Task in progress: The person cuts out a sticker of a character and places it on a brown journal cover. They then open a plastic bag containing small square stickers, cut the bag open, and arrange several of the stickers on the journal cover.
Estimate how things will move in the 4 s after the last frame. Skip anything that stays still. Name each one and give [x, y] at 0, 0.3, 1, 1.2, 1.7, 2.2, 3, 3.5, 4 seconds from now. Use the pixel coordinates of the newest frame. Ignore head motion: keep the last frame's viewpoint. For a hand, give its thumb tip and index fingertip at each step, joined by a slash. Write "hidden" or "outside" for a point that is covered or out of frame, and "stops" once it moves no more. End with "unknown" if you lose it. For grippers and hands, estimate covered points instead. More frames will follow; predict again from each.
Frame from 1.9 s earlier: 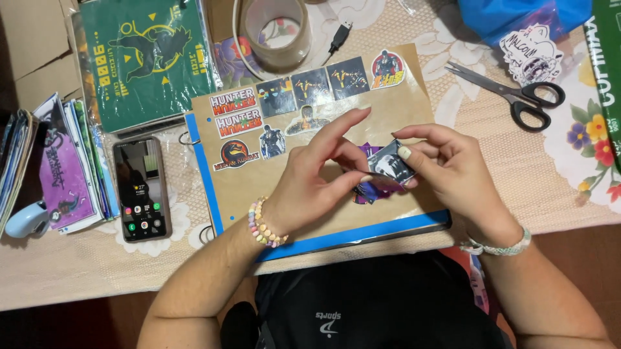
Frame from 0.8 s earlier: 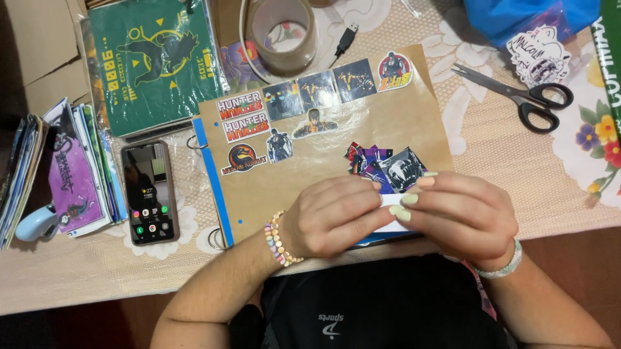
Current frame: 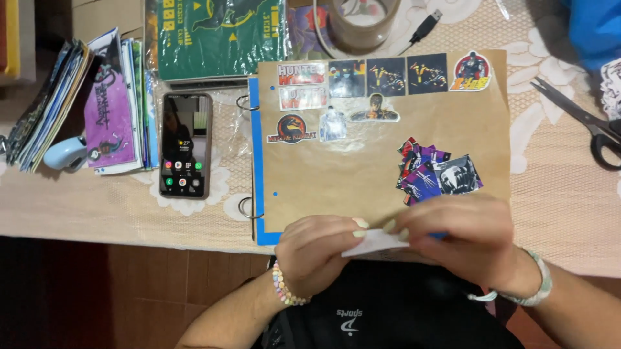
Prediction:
pink sticker of a man in a suit: [375, 242] [297, 186] [287, 172] [415, 95] [478, 61] [429, 103] [415, 128] stops
left hand: [353, 241]/[360, 237] [300, 228]/[287, 225] [287, 220]/[284, 212] [279, 220]/[279, 212] [424, 210]/[439, 136] [401, 228]/[443, 172] [385, 201]/[401, 135] stops
right hand: [402, 236]/[402, 235] [314, 165]/[303, 149] [305, 149]/[296, 121] [425, 75]/[426, 38] [498, 51]/[503, 39] [451, 87]/[461, 68] [424, 111]/[424, 82] stops

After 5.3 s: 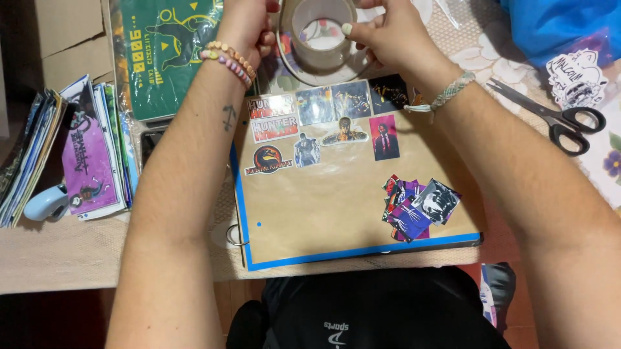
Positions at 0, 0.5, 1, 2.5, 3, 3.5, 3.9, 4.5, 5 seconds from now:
black-and-white square sticker: [437, 201] [437, 201] [437, 201] [476, 153] [452, 149] [445, 127] [436, 137] stops
purple square sticker: hidden hidden hidden [459, 172] [443, 164] [431, 154] stops
stack of mostly purple stickers: [407, 210] [407, 210] [407, 210] [407, 210] [407, 210] [407, 210] [401, 210] [402, 212] [446, 188]
small strip of clear tape: hidden hidden hidden hidden [310, 101] [294, 98] [300, 99] [323, 108] [410, 130]
right hand: [348, 28]/[359, 12] [343, 32]/[357, 14] [462, 39]/[461, 44] [475, 160]/[468, 140] [452, 150]/[451, 132] [443, 130]/[446, 105] [403, 238]/[412, 177] [402, 226]/[404, 202] [445, 191]/[438, 178]

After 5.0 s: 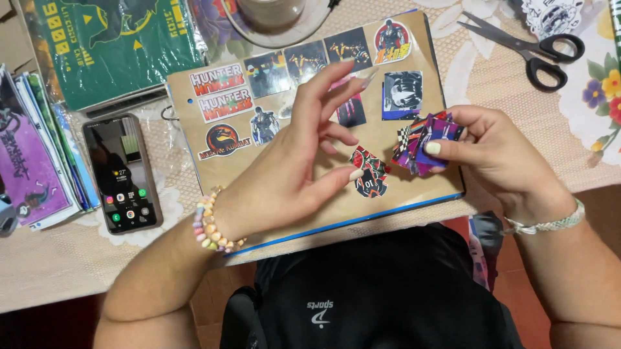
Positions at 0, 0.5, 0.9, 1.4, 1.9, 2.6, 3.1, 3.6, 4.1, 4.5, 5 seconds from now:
stack of mostly purple stickers: [427, 143] [469, 139] [435, 151] [359, 131] [296, 118] [290, 114] [465, 111] [531, 95] [496, 91] stops
red-and-black jersey stickers: [369, 173] [369, 173] [369, 173] [369, 173] [363, 174] [379, 173] [531, 100] [548, 113] [529, 92] stops
small strip of clear tape: [369, 78] hidden hidden hidden hidden hidden hidden hidden [448, 102] [388, 93] [407, 99]
left hand: [358, 169]/[344, 67] [375, 191]/[369, 134] [399, 167]/[345, 93] [349, 141]/[246, 73] [292, 127]/[169, 82] [289, 124]/[172, 85] [437, 118]/outside [489, 70]/outside [413, 113]/outside [371, 119]/outside [346, 120]/[370, 75]
right hand: [425, 148]/[417, 134] [462, 146]/[451, 134] [423, 160]/[415, 141] [356, 149]/[361, 119] [372, 191]/[377, 161] [393, 178]/[393, 170] [524, 111]/[536, 88] [538, 119]/[547, 94] [471, 90]/[479, 78] [388, 92]/[397, 64] [508, 127]/[460, 100]

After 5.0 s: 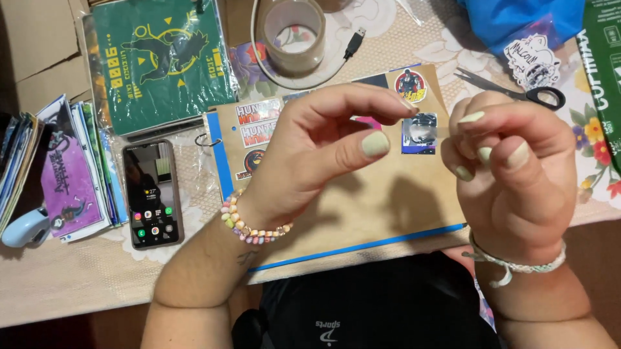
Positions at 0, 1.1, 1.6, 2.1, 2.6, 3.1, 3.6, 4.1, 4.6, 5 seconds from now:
black-handled scissors: [517, 95] [526, 102] [456, 240] [431, 233] [429, 225] [467, 189] [523, 156] [525, 142] [528, 123] [528, 123]
small strip of clear tape: [430, 129] [397, 116] [418, 136] [423, 143] [429, 147] [431, 126] [444, 178] [434, 172] [444, 199] [428, 199]
left hand: [386, 142]/[401, 111] [378, 125]/[381, 116] [400, 144]/[397, 141] [400, 147]/[401, 143] [407, 157]/[406, 152] [404, 153]/[383, 77] [428, 188]/[408, 111] [415, 185]/[377, 109] [408, 324]/[414, 321] [411, 330]/[435, 334]
right hand: [506, 149]/[467, 132] [543, 122]/[537, 92] [426, 277]/[444, 248] [404, 272]/[412, 242] [397, 262]/[416, 244] [460, 225]/[469, 189] [511, 169]/[508, 152] [455, 173]/[466, 170] [454, 189]/[444, 195] [436, 196]/[425, 202]

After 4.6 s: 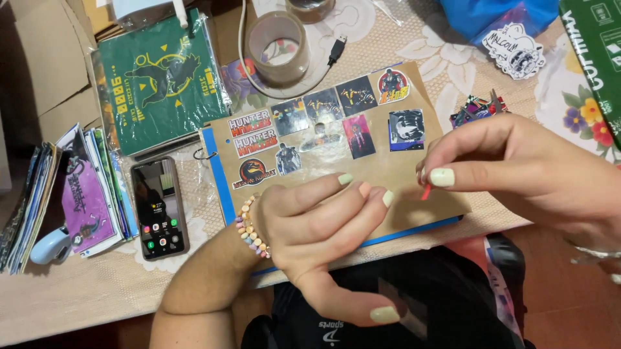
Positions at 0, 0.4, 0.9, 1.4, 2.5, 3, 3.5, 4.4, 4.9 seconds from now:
black-handled scissors: [496, 105] [496, 105] [496, 105] [496, 105] [496, 105] [496, 105] [496, 105] [530, 143] [431, 242]
small strip of clear tape: [425, 189] [406, 190] [408, 174] [403, 181] [406, 192] [409, 178] [406, 163] [404, 163] [411, 169]
left hand: [390, 311]/[381, 304] [398, 319]/[407, 317] [395, 178]/[354, 122] [391, 184]/[371, 97] [408, 211]/[378, 105] [391, 180]/[348, 97] [387, 169]/[334, 83] [395, 175]/[347, 88] [394, 176]/[337, 93]
right hand: [433, 177]/[425, 185] [417, 186]/[409, 193] [418, 183]/[427, 176] [420, 182]/[427, 177] [420, 192]/[434, 185] [418, 186]/[428, 176] [534, 122]/[532, 76] [531, 170]/[533, 138] [404, 280]/[416, 243]

